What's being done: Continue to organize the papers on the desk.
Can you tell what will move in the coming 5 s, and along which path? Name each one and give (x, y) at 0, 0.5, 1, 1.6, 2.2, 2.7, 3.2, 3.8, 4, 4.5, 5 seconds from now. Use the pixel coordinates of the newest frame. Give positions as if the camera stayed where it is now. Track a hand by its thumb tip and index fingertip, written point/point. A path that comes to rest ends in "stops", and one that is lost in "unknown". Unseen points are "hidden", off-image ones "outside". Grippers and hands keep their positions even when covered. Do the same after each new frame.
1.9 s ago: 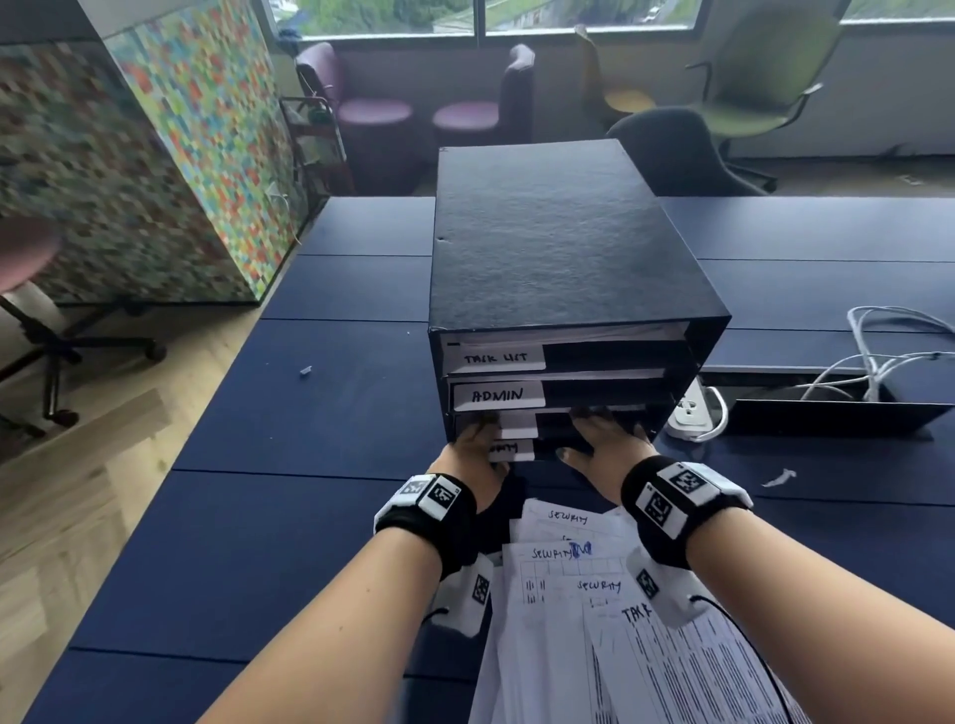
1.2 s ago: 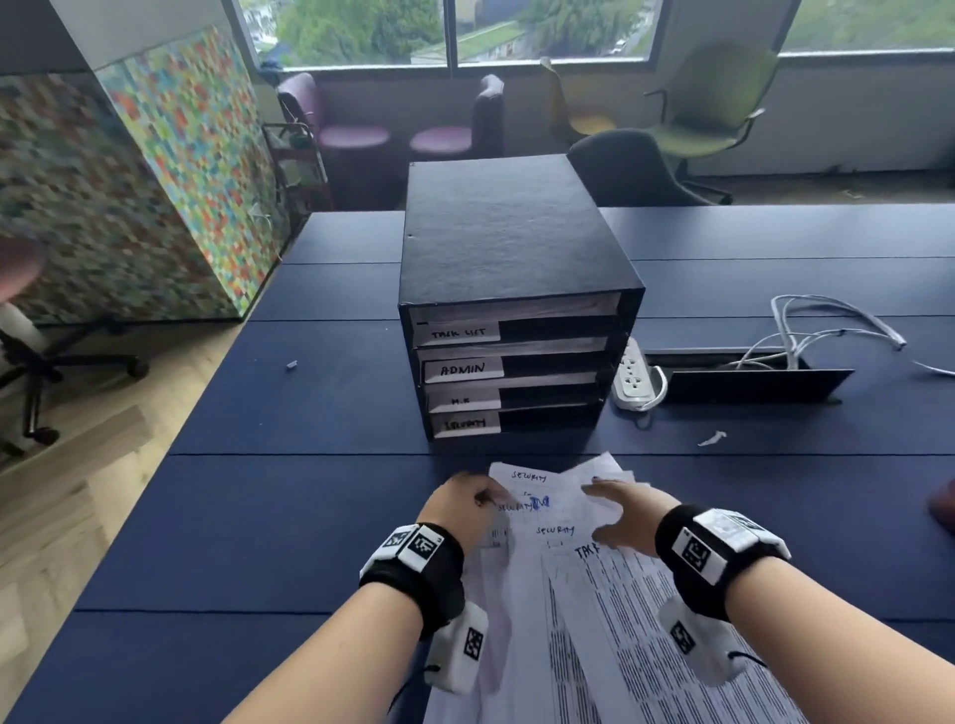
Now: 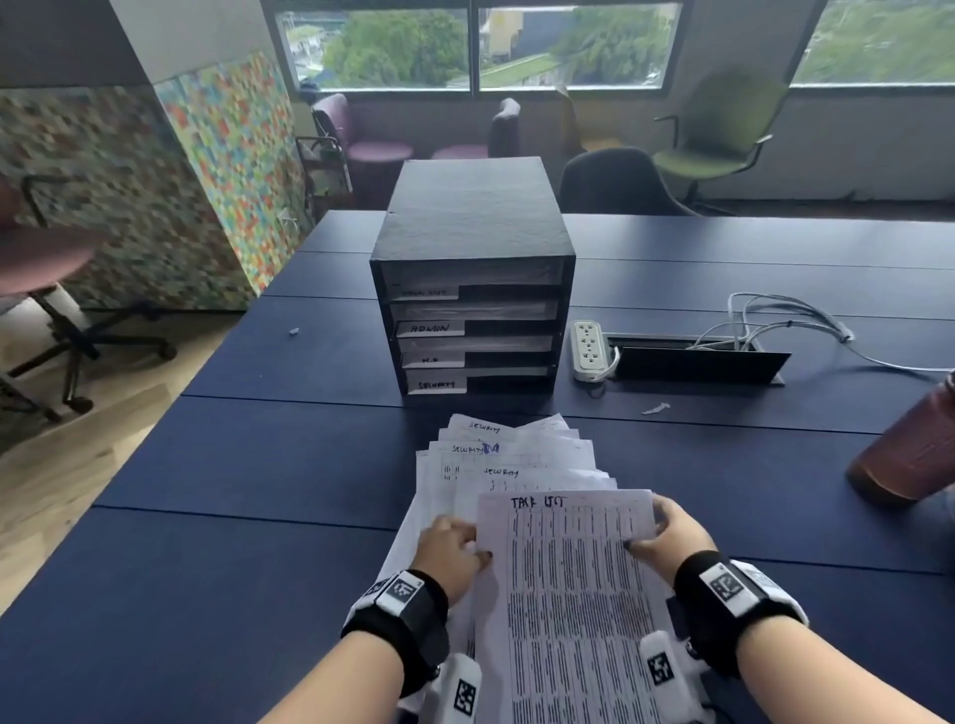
printed sheet headed Task List: (575, 620) (599, 611) (601, 618) (607, 613) (590, 619) (617, 621) (687, 535) stops
stack of printed papers headed Security: (477, 493) (484, 528) (478, 561) (481, 575) (453, 551) (455, 553) (458, 566) (531, 588) (545, 598) (552, 591) (526, 571)
left hand: (483, 552)/(487, 540) (485, 537)/(498, 525) (440, 538)/(434, 502) (441, 524)/(437, 527) (384, 466)/(384, 486) (376, 493)/(377, 476) (389, 496)/(387, 478) (419, 530)/(456, 513) (421, 513)/(440, 492) (452, 504)/(441, 494) (428, 527)/(446, 527)
right hand: (625, 546)/(640, 503) (652, 533)/(659, 529) (636, 531)/(643, 525) (648, 527)/(654, 522) (582, 524)/(603, 472) (572, 590)/(582, 496) (526, 517)/(524, 497) (595, 553)/(594, 530) (612, 565)/(614, 545) (614, 564)/(621, 549) (598, 531)/(593, 512)

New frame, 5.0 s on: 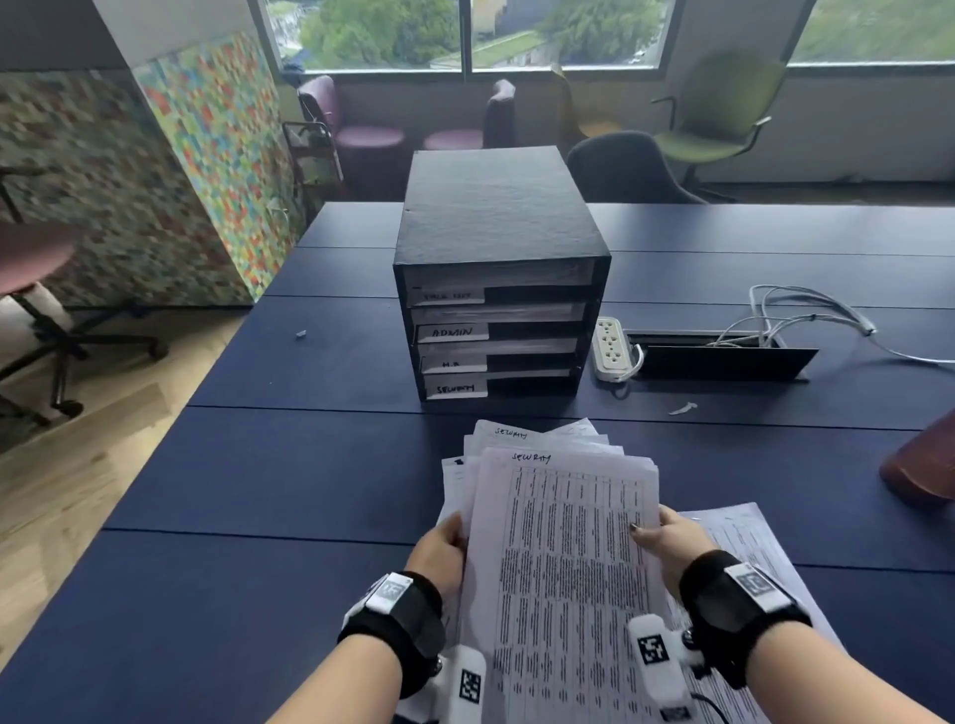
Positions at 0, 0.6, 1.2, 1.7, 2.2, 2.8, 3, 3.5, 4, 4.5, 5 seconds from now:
stack of printed papers headed Security: (560, 582) (577, 606) (577, 583) (578, 572) (524, 564) (576, 586) (585, 584) (572, 574) (577, 579) (580, 578) (567, 608)
left hand: (462, 543)/(482, 544) (446, 522)/(448, 507) (453, 493)/(456, 494) (496, 521)/(504, 496) (428, 509)/(442, 475) (452, 521)/(473, 502) (473, 514)/(478, 494) (477, 538)/(493, 529) (451, 505)/(458, 494) (466, 530)/(490, 520) (452, 565)/(483, 559)
right hand: (635, 540)/(627, 519) (648, 552)/(641, 534) (644, 534)/(638, 517) (640, 524)/(640, 508) (630, 521)/(641, 522) (651, 556)/(656, 535) (656, 555)/(660, 540) (641, 538)/(645, 527) (643, 521)/(646, 509) (661, 529)/(661, 513) (625, 524)/(632, 524)

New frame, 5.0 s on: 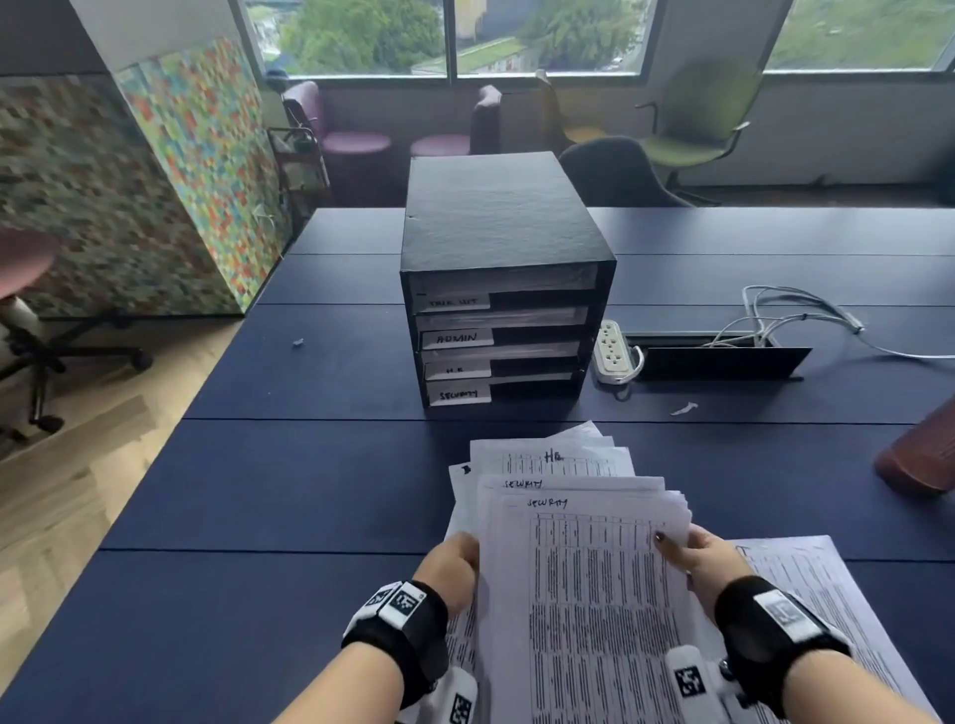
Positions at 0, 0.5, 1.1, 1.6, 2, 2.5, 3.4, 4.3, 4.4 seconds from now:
stack of printed papers headed Security: (585, 612) (602, 611) (610, 611) (610, 616) (611, 618) (612, 619) (605, 615) (600, 621) (600, 625)
left hand: (467, 573)/(497, 565) (483, 524)/(506, 516) (519, 527)/(495, 495) (502, 522)/(502, 526) (517, 521)/(492, 463) (523, 534)/(519, 519) (480, 514)/(493, 521) (435, 501)/(454, 495) (439, 477)/(454, 465)
right hand: (640, 525)/(644, 525) (648, 594)/(655, 572) (674, 610)/(665, 573) (672, 607)/(664, 572) (669, 605)/(661, 571) (672, 606)/(661, 571) (670, 608)/(660, 570) (664, 604)/(661, 574) (663, 603)/(664, 574)

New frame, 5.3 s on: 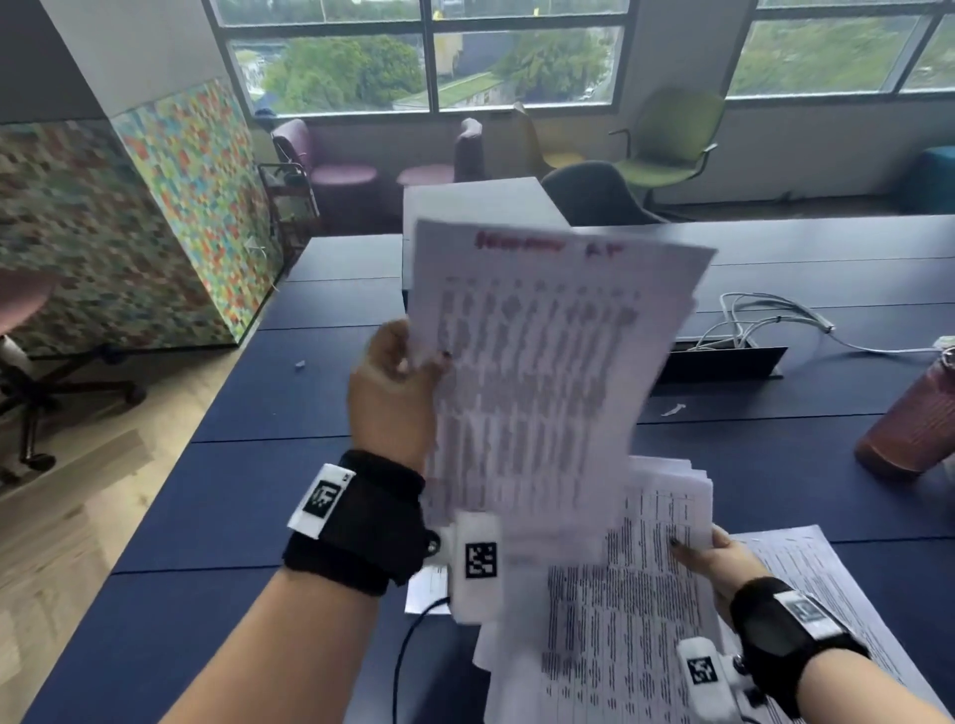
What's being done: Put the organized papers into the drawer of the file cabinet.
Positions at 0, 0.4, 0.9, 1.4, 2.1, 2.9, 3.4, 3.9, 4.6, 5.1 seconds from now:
stack of printed papers headed Security: (582, 552) (579, 543) (550, 521) (545, 432) (572, 480) (572, 477) (563, 473) (566, 494) (540, 518) (513, 470)
left hand: (438, 359)/(433, 339) (492, 467)/(493, 467) (473, 468)/(471, 449) (461, 468)/(445, 450) (488, 504)/(475, 470) (502, 500)/(475, 461) (456, 480)/(474, 458) (469, 439)/(456, 423) (456, 498)/(464, 479) (462, 500)/(461, 501)
right hand: (650, 536)/(663, 522) (655, 515)/(647, 490) (655, 464)/(623, 484) (640, 458)/(646, 451) (657, 494)/(655, 462) (643, 501)/(645, 452) (660, 443)/(675, 420) (639, 459)/(633, 455) (609, 525)/(600, 516) (576, 485)/(574, 485)

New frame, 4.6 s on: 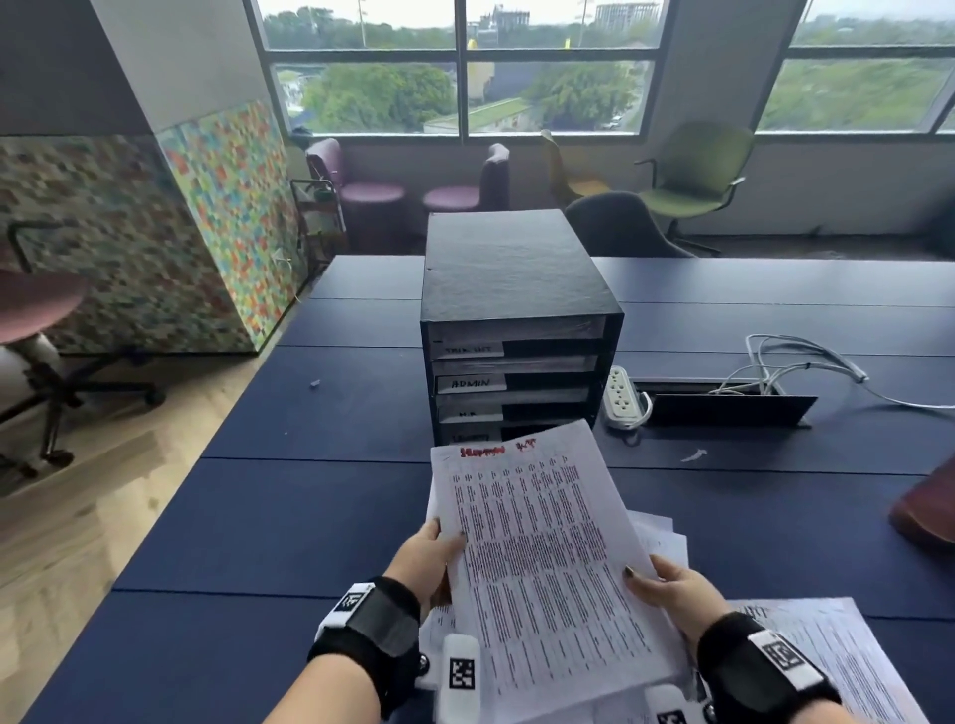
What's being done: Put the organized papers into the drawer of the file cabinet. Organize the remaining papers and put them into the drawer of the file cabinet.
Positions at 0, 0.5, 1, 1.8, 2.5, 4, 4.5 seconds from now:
printed sheet headed Task List: (833, 657) (833, 657) (833, 657) hidden hidden (703, 701) (726, 700)
stack of printed papers headed Security: (549, 567) (523, 512) (511, 476) (520, 433) hidden hidden hidden
stack of printed papers headed HR: (660, 540) (660, 540) (660, 540) (660, 540) (660, 540) (555, 676) (487, 572)
left hand: (463, 540)/(472, 519) (468, 542)/(467, 542) (454, 520)/(460, 501) (468, 437)/(477, 439) (462, 473)/(471, 469) (496, 652)/(486, 635) (387, 560)/(400, 550)
right hand: (622, 581)/(613, 569) (588, 532)/(587, 532) (581, 513)/(584, 526) (564, 438)/(562, 429) (559, 452)/(556, 445) (674, 626)/(700, 567) (676, 646)/(714, 579)

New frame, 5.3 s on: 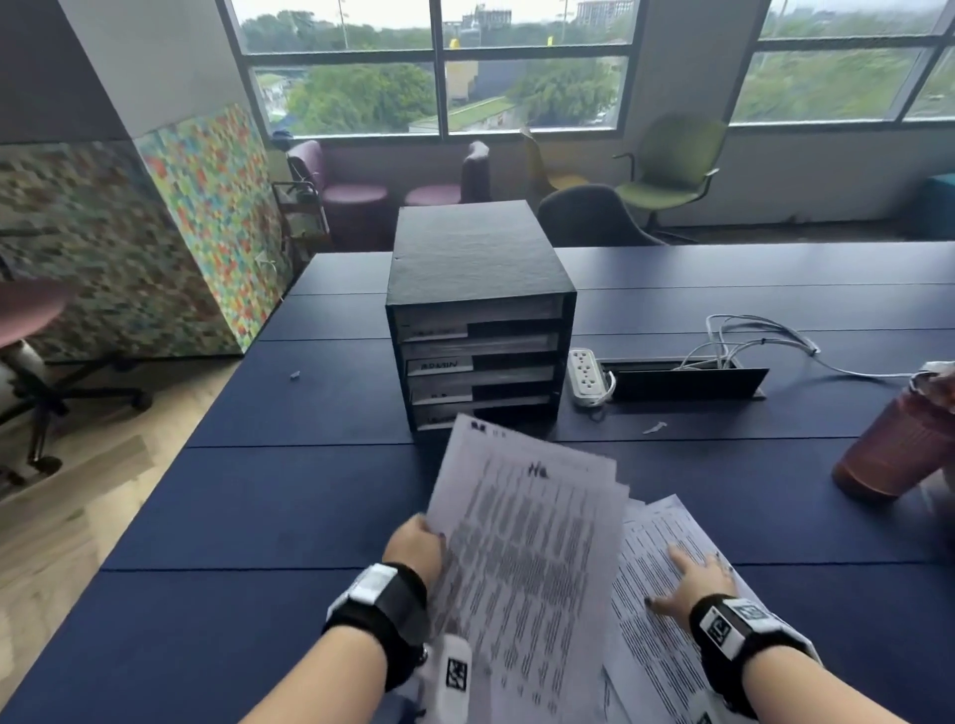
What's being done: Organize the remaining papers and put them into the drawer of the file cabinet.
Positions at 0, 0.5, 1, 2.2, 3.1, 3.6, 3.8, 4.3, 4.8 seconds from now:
stack of printed papers headed HR: (530, 567) (554, 594) (485, 517) (494, 477) (488, 459) (487, 423) (487, 408) (486, 422) (491, 389)
left hand: (434, 534)/(442, 540) (482, 564)/(461, 548) (421, 491)/(422, 494) (427, 486)/(431, 470) (411, 485)/(419, 482) (423, 433)/(425, 426) (423, 417)/(423, 407) (424, 433)/(421, 433) (438, 395)/(444, 388)
right hand: (636, 595)/(672, 539) (638, 597)/(664, 538) (622, 570)/(665, 537) (562, 481)/(555, 479) (541, 453)/(541, 457) (536, 427)/(533, 430) (534, 400)/(536, 405) (534, 420)/(532, 415) (528, 382)/(529, 375)

